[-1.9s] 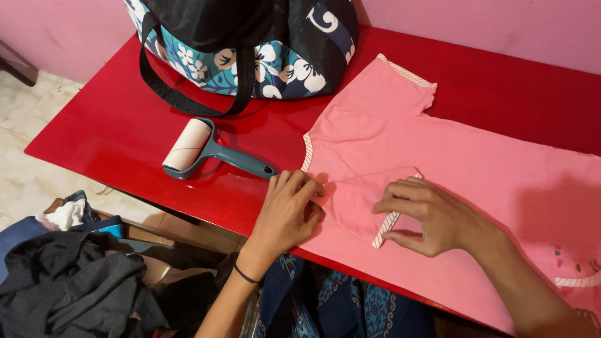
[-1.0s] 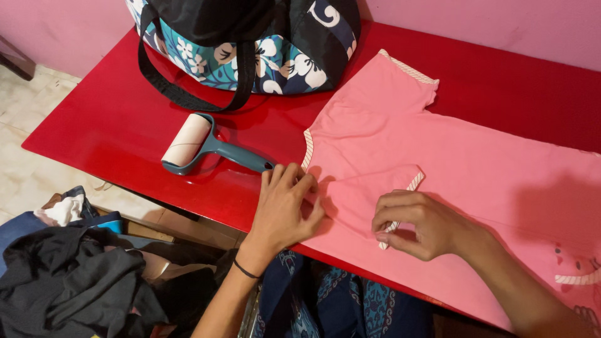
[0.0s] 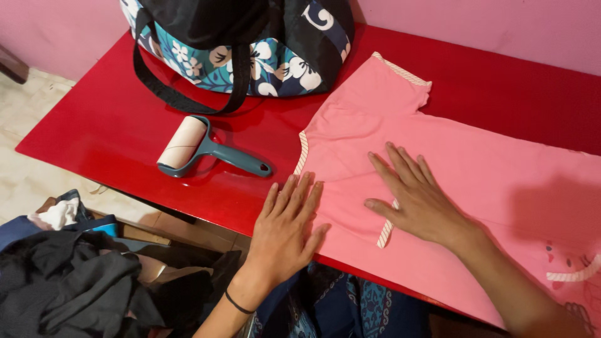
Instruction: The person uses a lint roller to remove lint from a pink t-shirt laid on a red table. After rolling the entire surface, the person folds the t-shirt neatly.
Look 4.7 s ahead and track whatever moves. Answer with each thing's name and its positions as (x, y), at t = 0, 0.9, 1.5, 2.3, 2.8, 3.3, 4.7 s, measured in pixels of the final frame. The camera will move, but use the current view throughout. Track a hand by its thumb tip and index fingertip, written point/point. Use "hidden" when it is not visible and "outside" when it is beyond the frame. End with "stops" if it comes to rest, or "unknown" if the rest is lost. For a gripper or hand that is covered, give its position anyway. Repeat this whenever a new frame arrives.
pink t-shirt: (449, 192) (456, 194) (451, 212) (454, 213) (449, 212) (456, 222) (480, 234)
left hand: (325, 225)/(318, 180) (356, 231)/(342, 181) (388, 107)/(389, 91) (405, 92)/(397, 78) (380, 139)/(379, 130) (374, 198)/(352, 185) (381, 182)/(388, 171)
right hand: (369, 206)/(374, 154) (374, 199)/(375, 151) (488, 136)/(503, 118) (499, 146)/(504, 126) (536, 158)/(533, 141) (600, 182)/(599, 176) outside

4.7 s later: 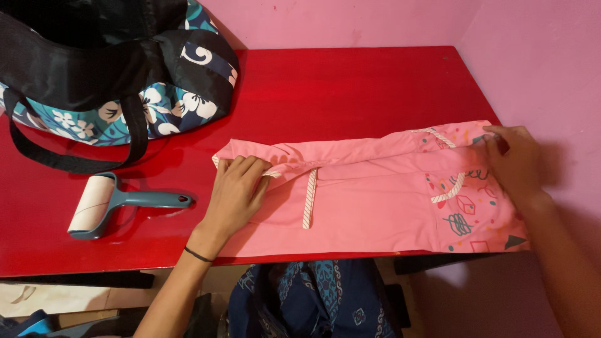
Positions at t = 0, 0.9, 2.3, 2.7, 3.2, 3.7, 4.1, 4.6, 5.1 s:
pink t-shirt: (364, 194) (366, 197) (361, 199) (354, 201) (347, 198) stops
left hand: (267, 180)/(268, 169) (285, 178)/(280, 172) (271, 163)/(267, 153) (243, 149)/(225, 136) (212, 141)/(203, 139) (216, 143)/(207, 141) (227, 144)/(215, 135) (223, 146)/(219, 129) (224, 146)/(222, 132)
right hand: (491, 136)/(489, 130) (500, 148)/(501, 144) (430, 159)/(435, 142) (424, 164)/(426, 147) (423, 164)/(427, 150) (424, 165)/(428, 146) (480, 155)/(489, 152) (489, 142)/(494, 143) (496, 137)/(513, 142)

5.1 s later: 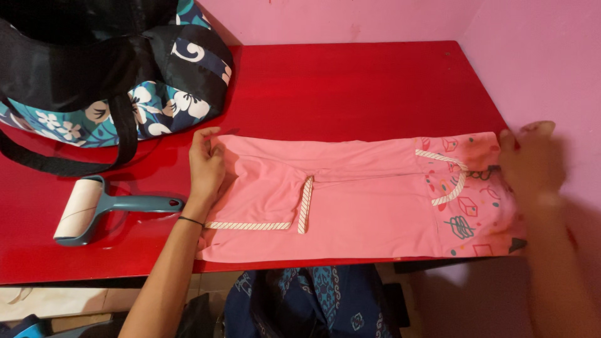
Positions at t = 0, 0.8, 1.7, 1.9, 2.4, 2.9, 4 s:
left hand: (221, 146)/(219, 131) (222, 144)/(219, 129) (222, 152)/(220, 134) (237, 157)/(211, 131) (277, 233)/(274, 215) (289, 241)/(285, 223) (316, 237)/(305, 193)
right hand: (506, 133)/(524, 138) (497, 142)/(522, 124) (495, 145)/(492, 127) (502, 141)/(501, 122) (495, 152)/(509, 136) (490, 154)/(506, 145) (500, 148)/(502, 148)

